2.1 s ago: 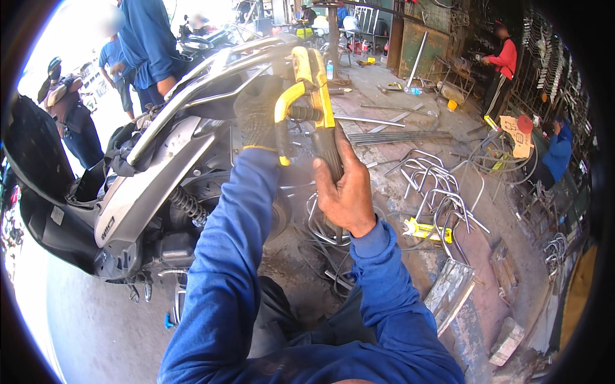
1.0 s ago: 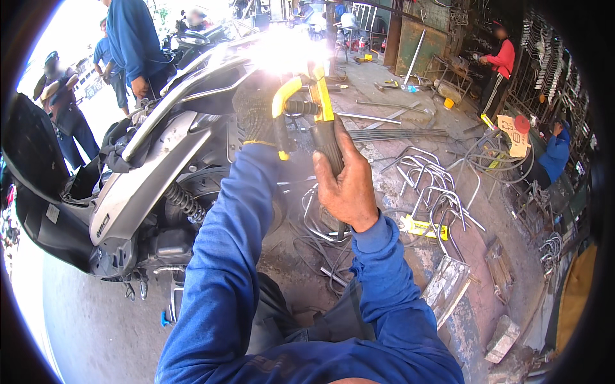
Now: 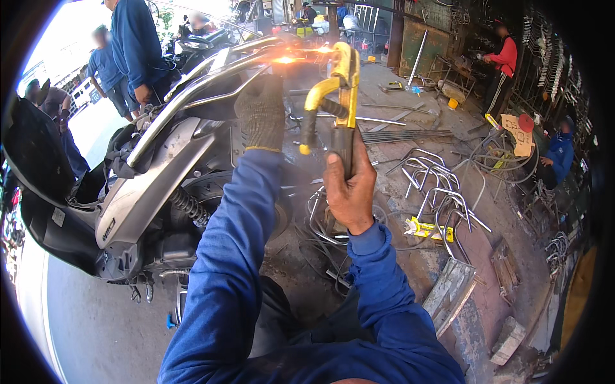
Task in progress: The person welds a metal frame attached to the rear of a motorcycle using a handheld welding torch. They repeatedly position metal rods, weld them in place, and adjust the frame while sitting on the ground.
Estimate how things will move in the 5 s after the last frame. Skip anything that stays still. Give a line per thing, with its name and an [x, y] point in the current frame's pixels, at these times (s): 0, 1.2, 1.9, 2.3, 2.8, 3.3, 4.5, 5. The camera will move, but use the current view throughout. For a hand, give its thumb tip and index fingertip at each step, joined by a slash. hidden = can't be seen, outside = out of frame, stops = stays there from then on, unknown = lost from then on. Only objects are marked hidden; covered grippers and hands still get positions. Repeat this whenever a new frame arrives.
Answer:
yellow and black welding electrode holder: [343, 108] [402, 251] [401, 248] [401, 248] [397, 244] [347, 247] [288, 282] [288, 282]
bent stainless steel tube: hidden hidden hidden hidden hidden [258, 323] [219, 365] [132, 307]
left hand: [276, 78]/[277, 88] [273, 85]/[275, 81] [275, 76]/[274, 78] [291, 82]/[272, 80] [299, 82]/[285, 84] [245, 210]/[238, 195] [234, 369]/[233, 371] [161, 337]/[168, 325]
right hand: [329, 157]/[349, 129] [395, 264]/[402, 256] [388, 263]/[394, 257] [389, 262]/[397, 255] [383, 256]/[388, 251] [339, 269]/[341, 271] [325, 262]/[326, 260] [241, 366]/[215, 339]

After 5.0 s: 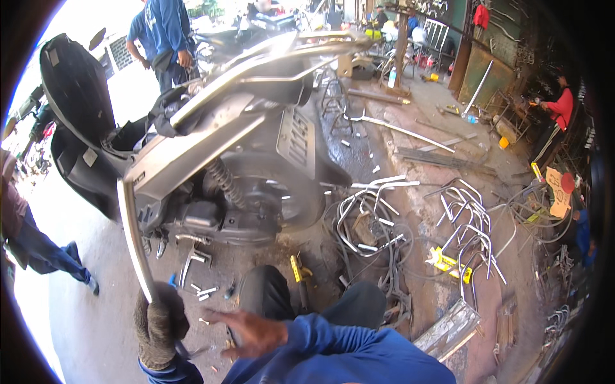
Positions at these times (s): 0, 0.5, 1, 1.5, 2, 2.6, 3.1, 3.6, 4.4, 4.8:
bent stainless steel tube: [138, 261] [385, 224] [438, 168] [439, 178] [426, 166] [428, 233] [423, 241] [403, 243] [405, 223] [402, 219]
left hand: [158, 298]/[168, 288] [374, 197]/[376, 171] [360, 89]/[377, 97] [372, 89]/[391, 102] [371, 96]/[386, 112] [364, 152]/[367, 133] [304, 65]/[299, 44] [303, 60]/[300, 42] [301, 64]/[300, 36] [301, 63]/[304, 38]
right hand: [227, 346]/[211, 313] [402, 300]/[420, 265] [479, 202]/[448, 150] [486, 219]/[451, 166] [492, 212]/[456, 165] [423, 266]/[431, 246] [412, 268]/[415, 244] [388, 267]/[396, 248] [398, 224]/[399, 188] [394, 217]/[389, 179]

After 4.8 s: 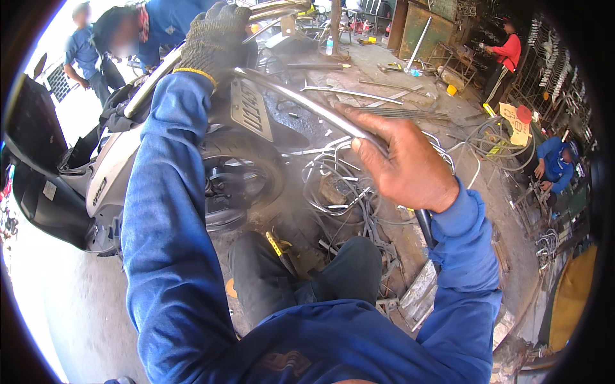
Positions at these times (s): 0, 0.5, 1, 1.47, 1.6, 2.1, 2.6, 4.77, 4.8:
yellow and black welding electrode holder: [280, 252] [280, 252] [280, 252] [280, 252] [280, 252] [280, 252] [280, 252] [377, 154] [385, 142]
bent stainless steel tube: [370, 140] [396, 112] [383, 143] [408, 158] [407, 169] [380, 188] [333, 230] [222, 283] [222, 283]
left hand: [244, 33]/[245, 11] [241, 34]/[245, 17] [243, 33]/[249, 17] [244, 39]/[246, 19] [253, 44]/[243, 15] [252, 33]/[238, 22] [256, 34]/[240, 13] [217, 47]/[212, 27] [225, 34]/[218, 20]
right hand: [361, 142]/[348, 111] [371, 130]/[357, 101] [371, 131]/[353, 107] [384, 163]/[376, 135] [385, 174]/[384, 152] [395, 195]/[395, 183] [316, 247]/[319, 241] [373, 190]/[380, 173] [382, 180]/[390, 161]

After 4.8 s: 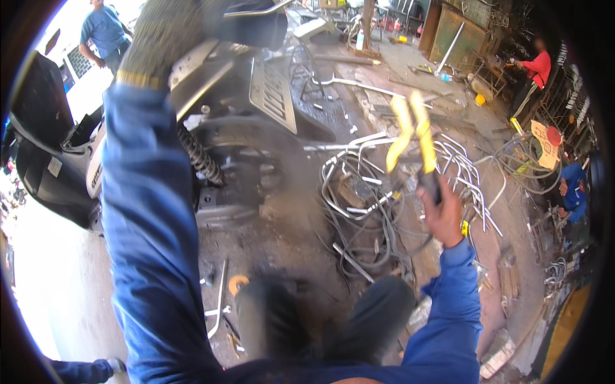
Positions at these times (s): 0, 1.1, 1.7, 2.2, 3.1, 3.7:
yellow and black welding electrode holder: [422, 148] [392, 34] [384, 28] [389, 42] [384, 36] [388, 44]
left hand: outside [265, 0]/outside [266, 0]/outside outside outside [258, 6]/outside
right hand: [416, 192]/[426, 171] [371, 106]/[415, 35] [358, 98]/[406, 29] [369, 113]/[404, 36] [359, 104]/[407, 42] [356, 101]/[406, 36]

